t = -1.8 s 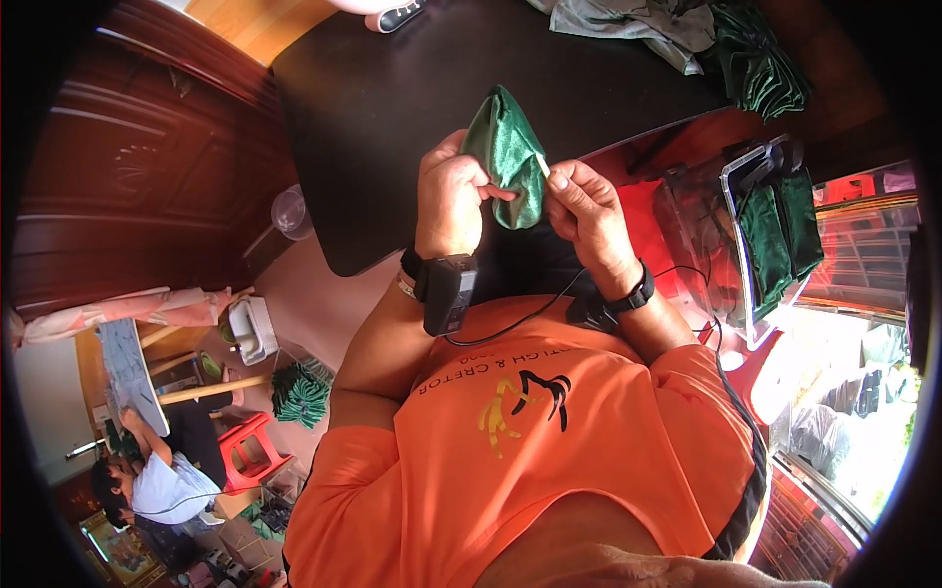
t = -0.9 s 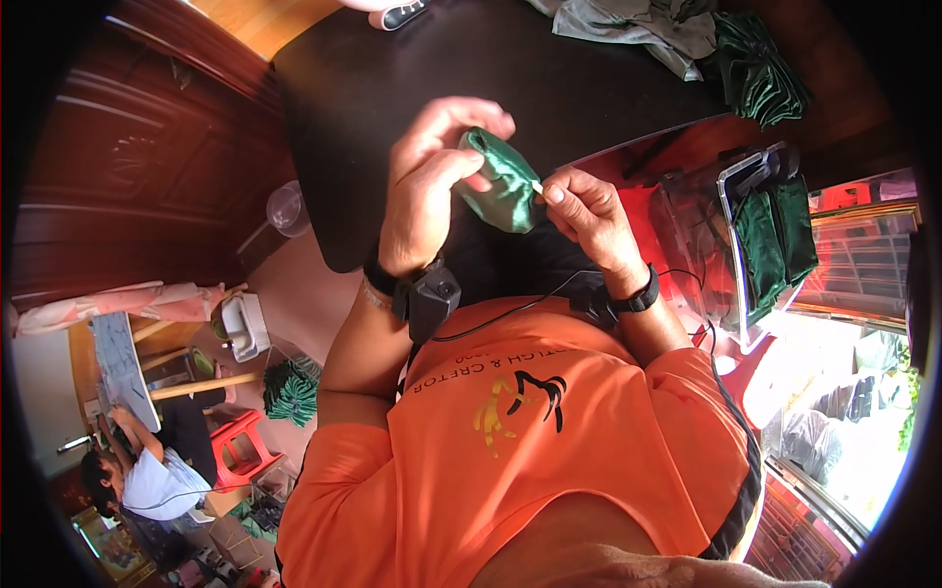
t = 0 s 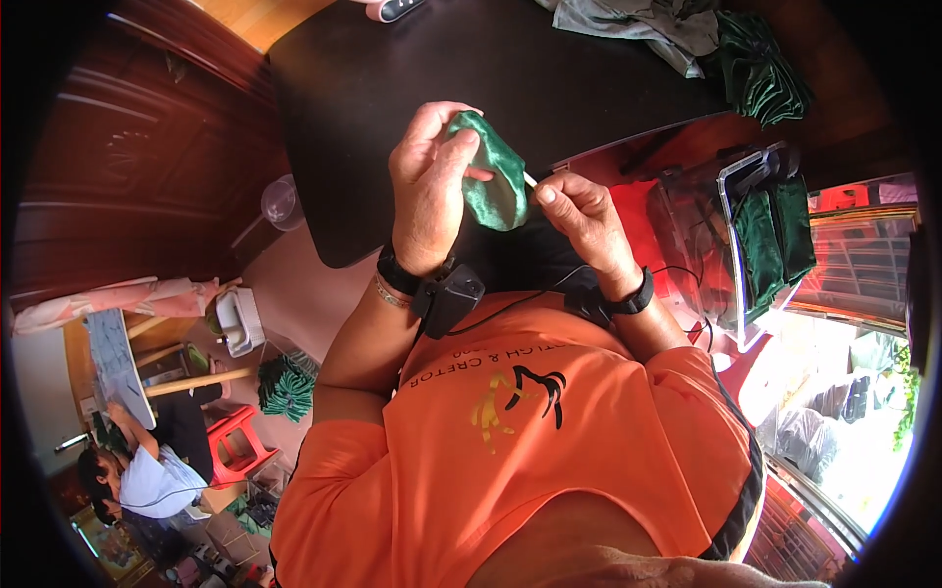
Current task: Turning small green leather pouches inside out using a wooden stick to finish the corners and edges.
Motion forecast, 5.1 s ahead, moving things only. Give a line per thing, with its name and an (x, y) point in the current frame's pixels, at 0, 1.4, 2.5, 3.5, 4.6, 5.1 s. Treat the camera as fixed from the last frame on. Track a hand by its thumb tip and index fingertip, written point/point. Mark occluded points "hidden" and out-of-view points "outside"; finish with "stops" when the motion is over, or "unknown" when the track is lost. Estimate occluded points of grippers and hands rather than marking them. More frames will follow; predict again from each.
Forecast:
green velvet pouch: (492, 171) (502, 185) (495, 159) (515, 166) (495, 183) (495, 167)
left hand: (472, 129)/(479, 118) (494, 158)/(499, 153) (446, 147)/(452, 169) (468, 143)/(484, 128) (463, 150)/(478, 144) (446, 147)/(472, 141)

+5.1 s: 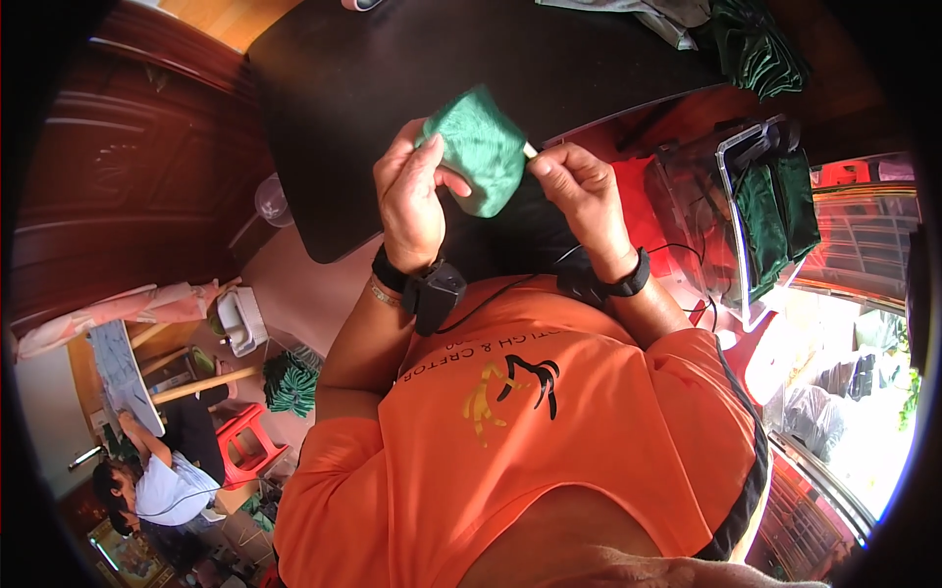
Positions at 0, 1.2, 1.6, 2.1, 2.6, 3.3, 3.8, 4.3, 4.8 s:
green velvet pouch: (481, 150) (499, 143) (485, 162) (476, 180) (450, 169) (487, 112) (517, 95) (488, 164) (495, 163)
wooden stick: (528, 150) hidden (527, 171) (514, 176) (484, 173) (528, 154) (559, 142) hidden hidden
left hand: (428, 132)/(456, 124) (450, 162)/(462, 121) (456, 149)/(466, 145) (446, 152)/(464, 150) (418, 125)/(433, 115) (522, 185)/(528, 166) (521, 190)/(507, 188) (425, 168)/(410, 107) (456, 151)/(467, 112)
right hand: (538, 163)/(533, 172) (553, 156)/(547, 171) (534, 183)/(532, 186) (531, 181)/(524, 194) (518, 191)/(512, 204) (540, 181)/(529, 185) (565, 154)/(552, 149) (534, 181)/(525, 172) (531, 185)/(531, 189)

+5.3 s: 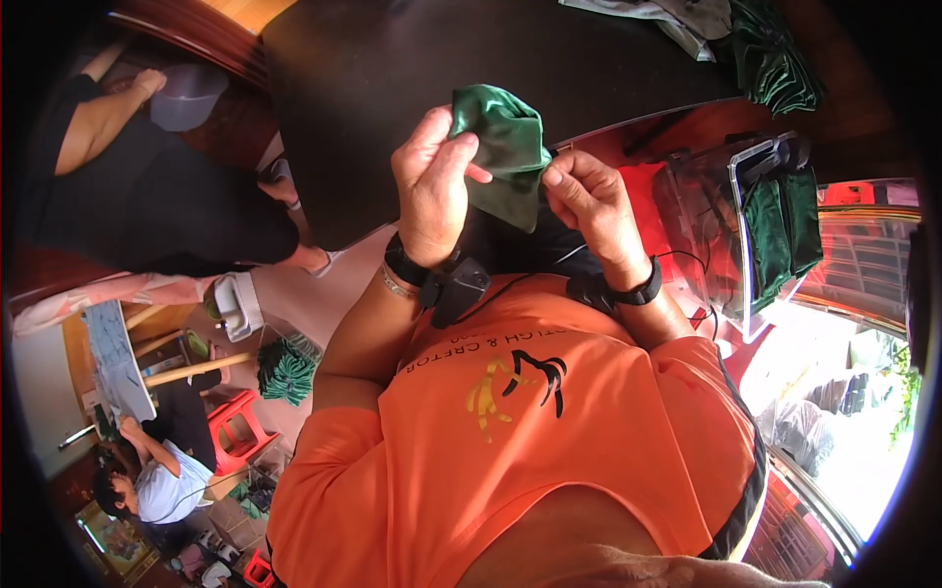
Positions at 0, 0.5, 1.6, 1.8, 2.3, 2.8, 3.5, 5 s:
green velvet pouch: (505, 150) (497, 152) (517, 166) (515, 143) (503, 157) (502, 156) (509, 158) (494, 168)
left hand: (467, 133)/(488, 118) (457, 132)/(476, 96) (498, 178)/(522, 150) (471, 146)/(476, 97) (430, 119)/(452, 111) (438, 118)/(461, 109) (454, 134)/(482, 110) (443, 136)/(464, 144)

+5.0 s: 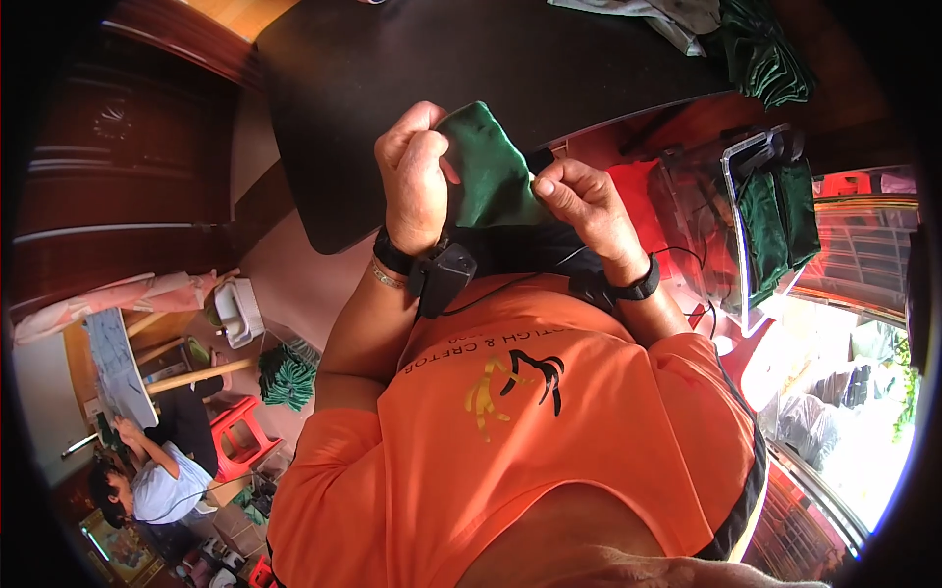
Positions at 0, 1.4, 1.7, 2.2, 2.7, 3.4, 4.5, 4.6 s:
green velvet pouch: (486, 168) (456, 147) (453, 155) (465, 161) (597, 146) (775, 208) (776, 234) (776, 234)
wooden stick: (531, 176) (607, 114) (560, 124) (550, 128) (696, 116) (808, 274) (780, 266) (780, 271)
left hand: (434, 137)/(455, 145) (383, 125)/(403, 117) (381, 144)/(398, 137) (375, 170)/(368, 136) (445, 197)/(434, 148) (443, 195)/(442, 145) (434, 181)/(436, 133) unknown
right hand: (543, 181)/(540, 194) (611, 142)/(607, 143) (538, 158)/(535, 166) (534, 159)/(530, 179) (651, 136)/(643, 150) (790, 258)/(781, 260) (769, 288)/(780, 287) (769, 293)/(778, 292)

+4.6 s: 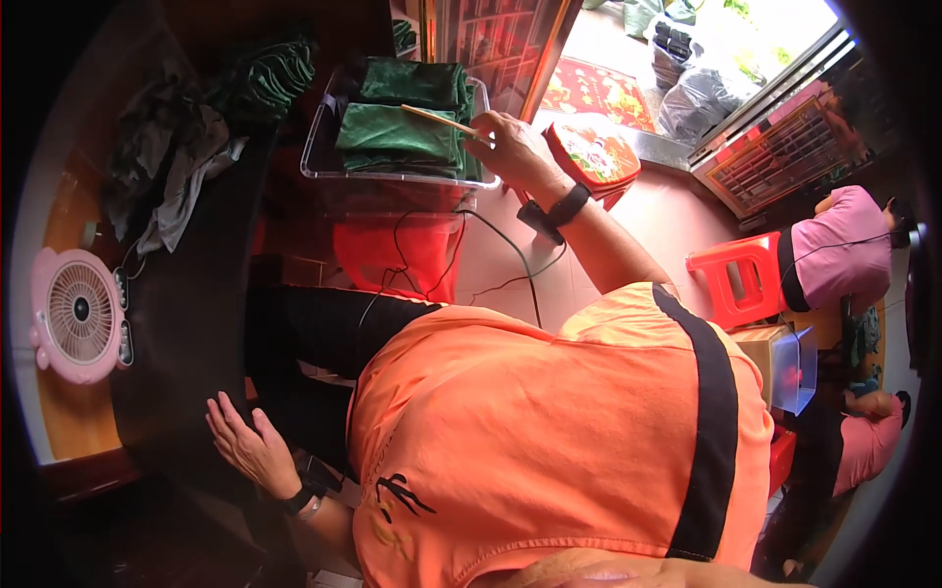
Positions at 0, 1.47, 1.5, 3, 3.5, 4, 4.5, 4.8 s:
wooden stick: (453, 125) (409, 134) (409, 134) (333, 170) (314, 192) (222, 129) (169, 181) (142, 179)
right hand: (469, 145)/(478, 131) (427, 147)/(433, 142) (426, 148)/(434, 143) (347, 176)/(352, 170) (333, 198)/(336, 191) (218, 169)/(222, 172) (182, 197)/(186, 192) (162, 191)/(161, 186)

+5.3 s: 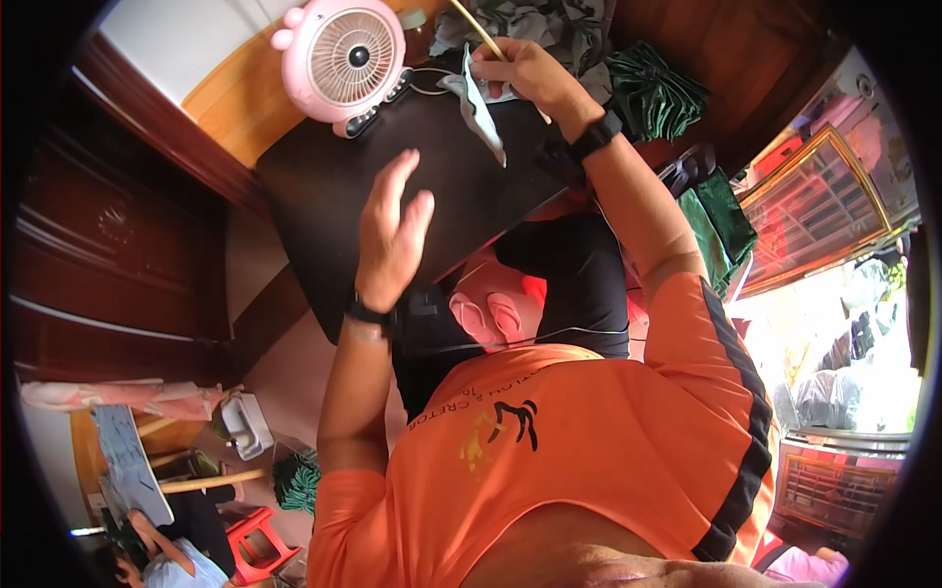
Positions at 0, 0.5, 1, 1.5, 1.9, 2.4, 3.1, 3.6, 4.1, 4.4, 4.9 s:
wooden stick: (492, 44) (491, 72) (444, 146) (452, 140) (451, 148) (445, 159) (444, 162) (448, 162) (480, 142) (476, 148) (462, 159)
gray inside-out pouch: (475, 106) (435, 158) (449, 186) (443, 186) (441, 197) (439, 200) (440, 204) (442, 205) (454, 188) (469, 192) (455, 188)
left hand: (424, 195)/(412, 157) (413, 149)/(419, 154) (424, 166)/(437, 166) (423, 163)/(433, 153) (423, 166)/(429, 158) (422, 166)/(428, 161) (422, 168)/(429, 163) (424, 168)/(431, 162) (433, 166)/(434, 167) (463, 184)/(466, 185) (446, 180)/(452, 186)
right hand: (471, 66)/(470, 67) (481, 97)/(479, 92) (441, 171)/(447, 166) (451, 179)/(448, 170) (452, 180)/(450, 180) (447, 188)/(452, 186) (447, 191)/(450, 195) (448, 193)/(453, 196) (467, 172)/(469, 177) (466, 175)/(465, 183) (464, 188)/(464, 190)

